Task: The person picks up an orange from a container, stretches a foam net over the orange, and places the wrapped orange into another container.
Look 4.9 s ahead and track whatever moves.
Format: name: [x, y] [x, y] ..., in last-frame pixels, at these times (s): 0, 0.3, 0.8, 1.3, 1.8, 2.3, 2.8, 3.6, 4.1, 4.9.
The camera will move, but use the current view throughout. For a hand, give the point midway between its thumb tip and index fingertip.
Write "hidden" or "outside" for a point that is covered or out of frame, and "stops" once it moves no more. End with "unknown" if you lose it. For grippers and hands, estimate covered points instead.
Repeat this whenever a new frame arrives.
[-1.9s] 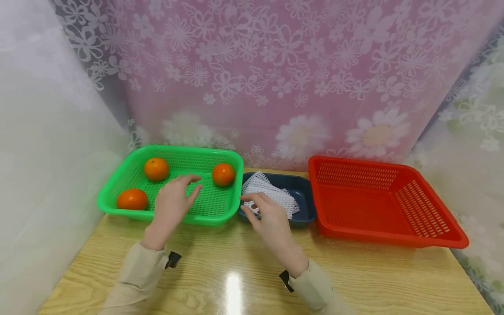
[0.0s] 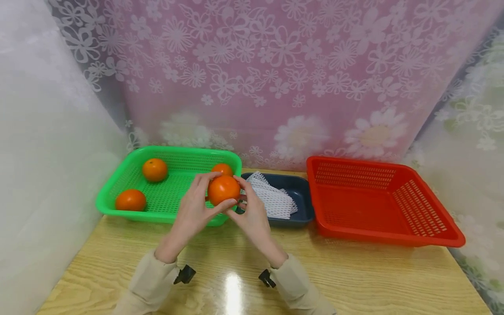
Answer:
orange: [224, 191] [240, 197] [264, 228] [266, 244] [266, 247] [267, 249] [266, 251] stops
white foam net: [272, 202] [272, 202] [272, 202] [272, 202] [272, 202] [272, 202] [267, 200] [265, 195] [269, 183] [255, 207]
left hand: [234, 188] [248, 193] [270, 224] [273, 242] [274, 245] [275, 247] [275, 246] [276, 247] [267, 221] [249, 208]
right hand: [234, 192] [248, 196] [272, 227] [273, 242] [274, 246] [276, 243] [275, 213] [283, 204] [285, 202] [268, 221]

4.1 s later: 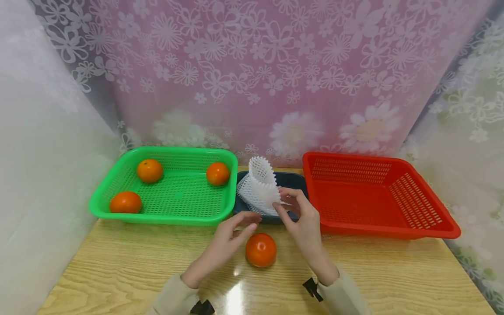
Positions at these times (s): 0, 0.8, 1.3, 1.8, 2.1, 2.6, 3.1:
white foam net: [264, 182] [250, 206] [258, 223] [263, 235] [269, 226] [261, 240] [260, 249]
left hand: [263, 219] [246, 206] [251, 209] [268, 219] [265, 216] [259, 222] [258, 230]
right hand: [281, 200] [265, 219] [271, 213] [270, 223] [282, 220] [287, 224] [282, 236]

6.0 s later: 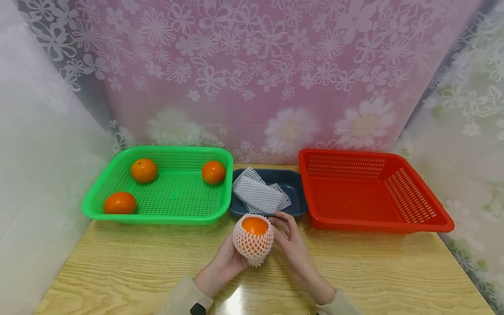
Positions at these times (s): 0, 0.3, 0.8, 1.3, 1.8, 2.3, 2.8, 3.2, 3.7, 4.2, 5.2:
orange: hidden [257, 231] [271, 227] [269, 229] [323, 185] [336, 193] [329, 198] [328, 198] [329, 199] [329, 199] [331, 202]
orange: [120, 204] [120, 204] [120, 204] [120, 204] [120, 204] [120, 204] [120, 204] [122, 204] [124, 203] [134, 192] [228, 194]
white foam net: hidden [256, 234] [270, 232] [268, 234] [322, 187] [333, 193] [327, 197] [327, 197] [327, 199] [327, 199] [332, 202]
right hand: [277, 219] [266, 224] [273, 220] [271, 223] [325, 183] [337, 192] [330, 197] [330, 195] [331, 192] [331, 191] [275, 198]

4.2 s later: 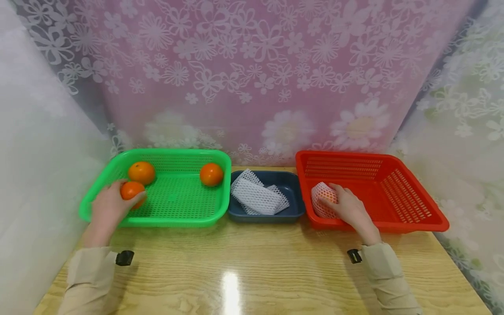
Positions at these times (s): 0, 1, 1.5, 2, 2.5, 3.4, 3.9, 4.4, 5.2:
orange: [132, 194] [226, 196] [245, 207] [254, 205] [256, 217] [257, 243] stops
left hand: [142, 187] [236, 193] [249, 196] [258, 202] [262, 215] [264, 240] [264, 242] [264, 242] [263, 237]
right hand: [328, 191] [273, 199] [257, 206] [267, 203] [268, 212] [265, 240] [265, 240] [268, 202] [273, 194]

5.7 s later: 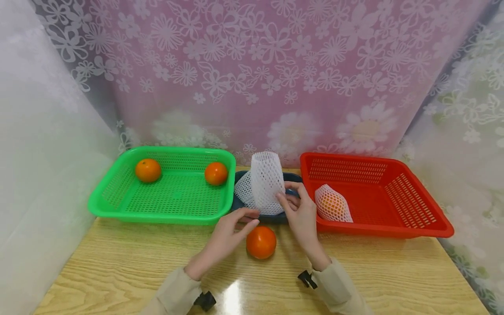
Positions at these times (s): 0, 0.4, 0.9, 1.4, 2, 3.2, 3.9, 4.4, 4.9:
orange: [261, 242] [261, 242] [261, 242] [261, 242] [261, 242] [259, 241] [258, 238] [258, 236] [254, 234]
white foam net: [267, 182] [272, 191] [268, 207] [261, 216] [263, 216] [258, 242] [255, 237] stops
left hand: [265, 217] [258, 204] [257, 198] [269, 210] [257, 206] [250, 229] [256, 225] stops
right hand: [284, 191] [277, 206] [279, 207] [274, 211] [285, 207] [278, 231] [272, 220] [276, 219] [279, 217]

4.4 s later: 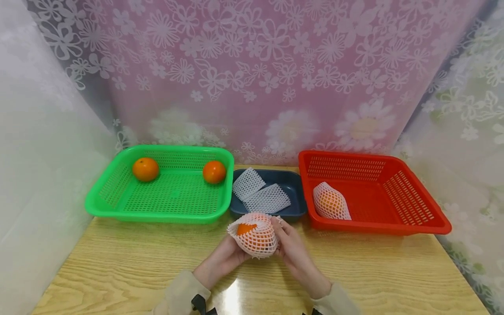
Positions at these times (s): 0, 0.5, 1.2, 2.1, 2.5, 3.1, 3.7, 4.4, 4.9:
orange: [257, 234] [252, 233] [266, 226] [265, 218] [332, 181] [359, 197] [354, 203] stops
white foam net: [255, 235] [252, 236] [265, 230] [265, 223] [331, 183] [357, 198] [353, 203] stops
left hand: [259, 222] [258, 224] [259, 213] [264, 214] [254, 206] [247, 201] [206, 168] [159, 142] [158, 161]
right hand: [274, 218] [278, 215] [271, 217] [276, 211] [337, 176] [362, 193] [356, 191] [363, 186] [351, 188]

